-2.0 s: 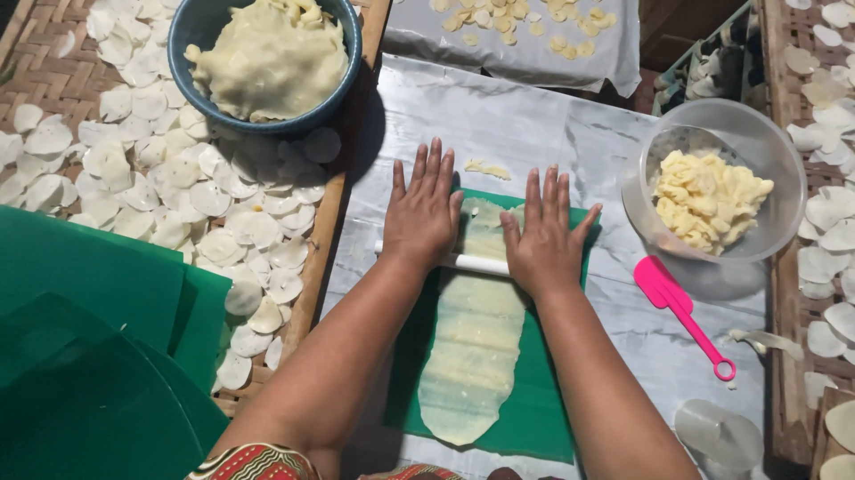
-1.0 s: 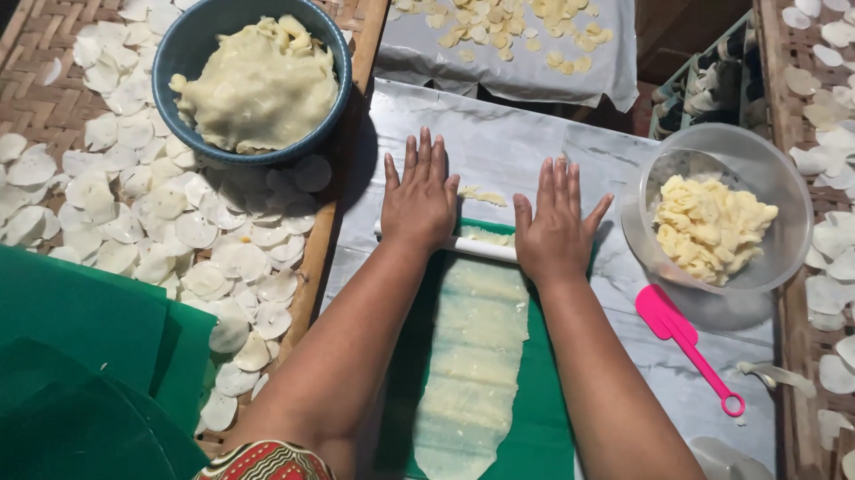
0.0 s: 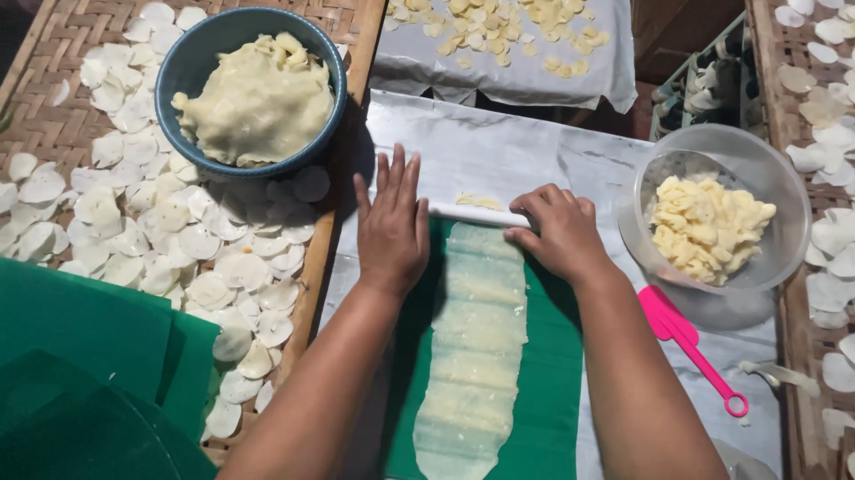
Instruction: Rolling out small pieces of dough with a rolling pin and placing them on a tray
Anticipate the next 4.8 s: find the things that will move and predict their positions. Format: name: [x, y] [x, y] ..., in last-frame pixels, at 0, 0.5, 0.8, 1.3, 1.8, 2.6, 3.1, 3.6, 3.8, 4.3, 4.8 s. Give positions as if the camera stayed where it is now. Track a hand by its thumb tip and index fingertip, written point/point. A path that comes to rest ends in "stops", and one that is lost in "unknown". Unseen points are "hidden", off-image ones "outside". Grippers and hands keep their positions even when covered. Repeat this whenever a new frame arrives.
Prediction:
white rolling pin: [481, 215] [567, 246] [593, 364] [592, 372] stops
left hand: [429, 205]/[419, 160] [411, 369]/[401, 325] [410, 368]/[399, 324] [408, 368]/[399, 326] [404, 360]/[397, 324] [407, 358]/[401, 319] [409, 360]/[402, 320] [408, 360]/[401, 321] [409, 361]/[402, 322] [408, 363]/[401, 323] [624, 339]/[646, 281]
right hand: [506, 233]/[517, 212] [581, 330]/[594, 317] [603, 433]/[627, 421] [763, 267]/[750, 240] [751, 238]/[735, 213] [761, 253]/[753, 246] [751, 248]/[753, 252] [742, 252]/[738, 254] [734, 251]/[732, 253] [748, 259]/[744, 262] [741, 271]/[740, 250]

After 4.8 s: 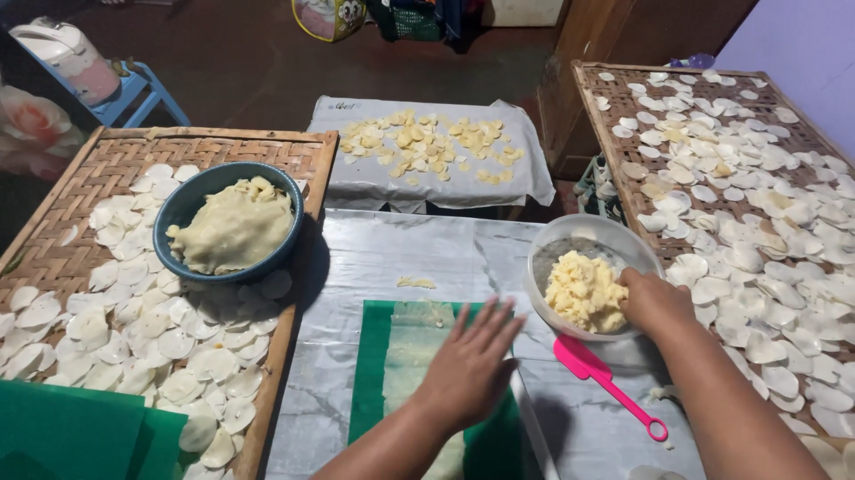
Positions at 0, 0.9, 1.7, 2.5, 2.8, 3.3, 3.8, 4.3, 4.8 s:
white rolling pin: [529, 416] [529, 416] [529, 416] [531, 412] [543, 392] [408, 414] [399, 418] [397, 429] [396, 436]
small piece of yellow dough: hidden [749, 283] outside [374, 447] [367, 434] [359, 439] [365, 431] [364, 429] [362, 440]
left hand: [510, 366]/[515, 315] [607, 330]/[599, 291] [373, 440]/[395, 383] [385, 427]/[374, 383] [369, 413]/[350, 369] [347, 387]/[331, 351] [352, 385]/[335, 348] [341, 384]/[326, 347] [343, 400]/[328, 361]
right hand: [627, 304]/[624, 287] [735, 289]/[728, 285] outside/[425, 423] [535, 455]/[548, 427] [543, 445]/[551, 422] [413, 440]/[399, 412] [411, 412]/[431, 372] [414, 403]/[435, 366] [414, 424]/[435, 383]

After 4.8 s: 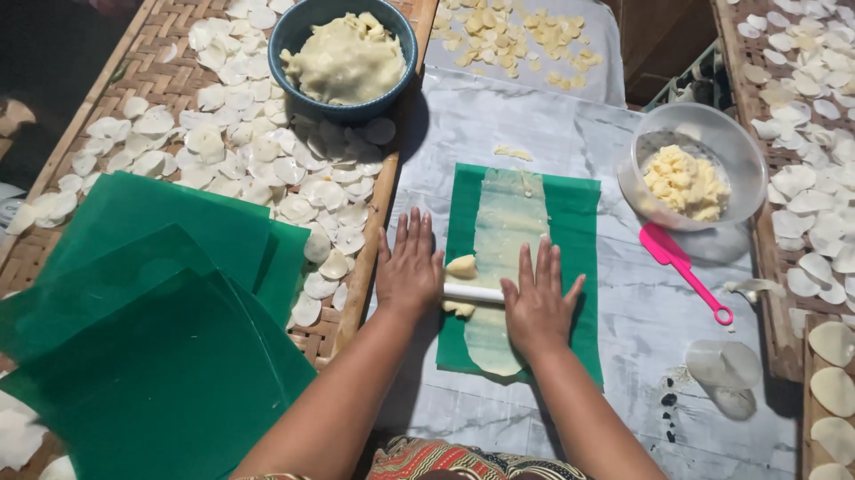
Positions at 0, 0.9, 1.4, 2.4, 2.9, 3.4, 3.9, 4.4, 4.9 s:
white rolling pin: [476, 293] [473, 305] [477, 321] [474, 341] [484, 379] [476, 294] [469, 308] [469, 333] [466, 367]
small piece of yellow dough: [460, 283] [460, 290] [460, 291] [458, 307] [467, 317] [459, 296] [454, 288] [454, 300] [455, 314]
left hand: [442, 248]/[426, 215] [436, 259]/[419, 223] [432, 264]/[409, 227] [433, 301]/[414, 262] [428, 362]/[412, 321] [437, 232]/[420, 202] [428, 271]/[408, 232] [423, 295]/[406, 256] [419, 367]/[403, 325]
right hand: [502, 281]/[524, 251] [497, 293]/[521, 264] [511, 285]/[533, 256] [505, 327]/[527, 291] [529, 393]/[524, 371] [507, 289]/[512, 271] [508, 288]/[521, 256] [509, 310]/[521, 274] [509, 384]/[514, 347]

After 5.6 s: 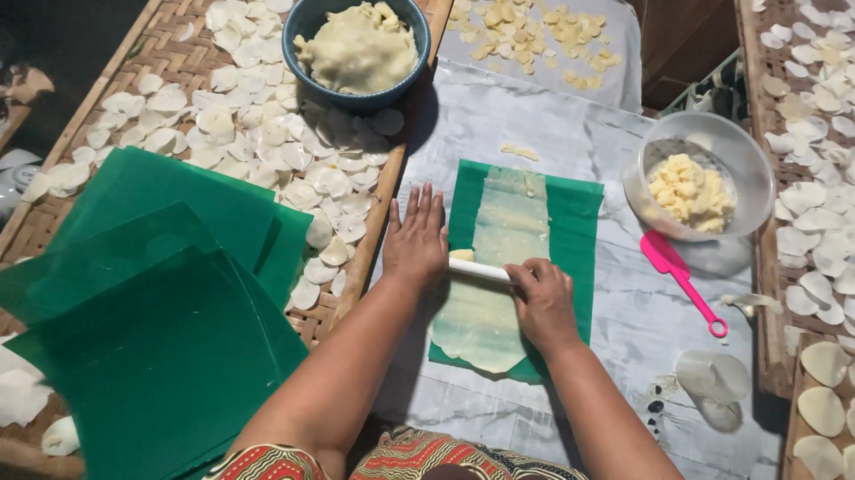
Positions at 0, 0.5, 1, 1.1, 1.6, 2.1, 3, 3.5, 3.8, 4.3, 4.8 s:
white rolling pin: [481, 271] [473, 285] [472, 298] [471, 310] [469, 331] [465, 349] [478, 299] [479, 257] [474, 271] [473, 256] [470, 249]
small piece of yellow dough: [457, 287] [455, 292] [453, 285] [455, 287] [453, 299] [451, 297] [461, 284] [458, 272] [459, 264] [456, 276] [455, 268]
left hand: [446, 228]/[438, 195] [441, 262]/[427, 225] [429, 252]/[412, 215] [427, 273]/[411, 236] [421, 286]/[405, 247] [417, 303]/[399, 264] [447, 291]/[434, 252] [455, 204]/[438, 176] [448, 236]/[430, 200] [439, 226]/[427, 194] [436, 208]/[424, 176]
right hand: [506, 290]/[504, 272] [508, 274]/[524, 244] [512, 278]/[528, 245] [511, 297]/[523, 263] [513, 310]/[524, 274] [507, 325]/[518, 289] [499, 315]/[530, 276] [505, 228]/[523, 197] [495, 261]/[516, 225] [489, 269]/[495, 253] [481, 249]/[501, 216]

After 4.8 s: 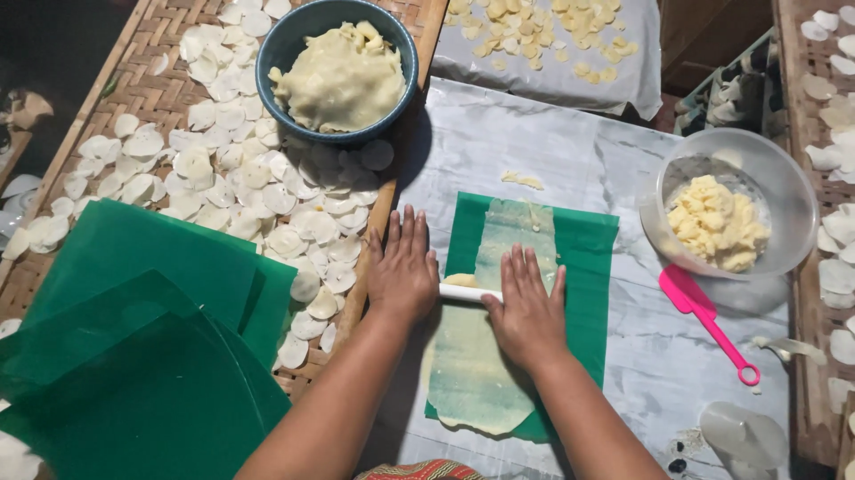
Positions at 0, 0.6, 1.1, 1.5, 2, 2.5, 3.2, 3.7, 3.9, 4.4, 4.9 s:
white rolling pin: [472, 295] [472, 308] [483, 290] [480, 268] [482, 265] [482, 280] [488, 241] [486, 246] [486, 227] [482, 242] [491, 205]
small piece of yellow dough: [456, 315] [459, 299] [459, 308] [461, 297] [461, 292] [459, 299] [463, 282] [458, 290] [458, 278] [457, 284] [462, 259]
left hand: [433, 251]/[420, 214] [435, 275]/[419, 234] [445, 251]/[432, 215] [449, 214]/[433, 180] [447, 200]/[431, 165] [439, 236]/[421, 198] [458, 185]/[441, 150] [449, 218]/[434, 184] [454, 182]/[439, 152] [451, 208]/[436, 168] [459, 148]/[443, 116]
right hand: [483, 295]/[505, 256] [499, 320]/[498, 302] [495, 307]/[512, 264] [500, 261]/[525, 228] [502, 250]/[525, 218] [497, 282]/[518, 243] [508, 208]/[534, 167] [493, 250]/[512, 215] [500, 210]/[521, 173] [495, 237]/[518, 197] [506, 174]/[530, 139]

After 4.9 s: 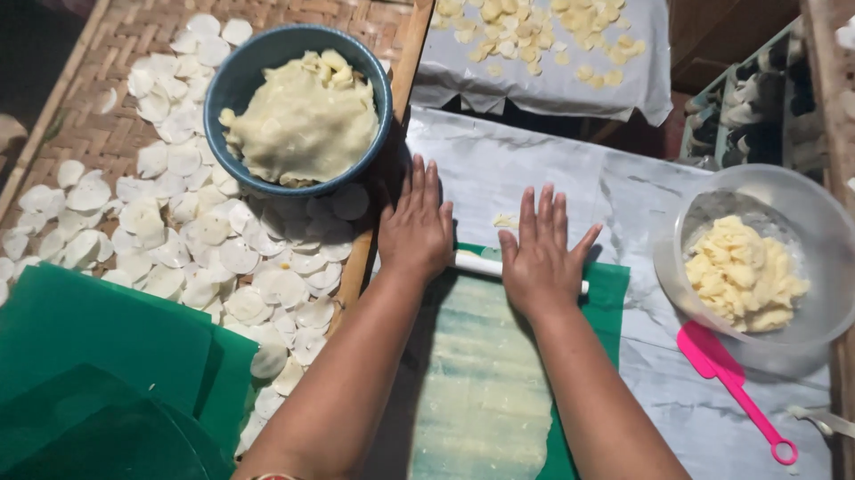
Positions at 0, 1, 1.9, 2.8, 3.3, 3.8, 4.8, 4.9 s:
white rolling pin: [488, 267] [503, 293] [489, 284] outside outside outside outside outside
small piece of yellow dough: [456, 327] [454, 373] [454, 373] [474, 362] [468, 374] stops
left hand: [450, 203]/[431, 165] [427, 271]/[415, 227] [429, 227]/[408, 180] [473, 392]/[447, 342] outside outside outside outside/[685, 474]
right hand: [504, 232]/[530, 191] [516, 295]/[520, 273] [524, 274]/[533, 263] [547, 425]/[570, 374] outside outside [792, 438]/[792, 440] [827, 386]/[840, 381]

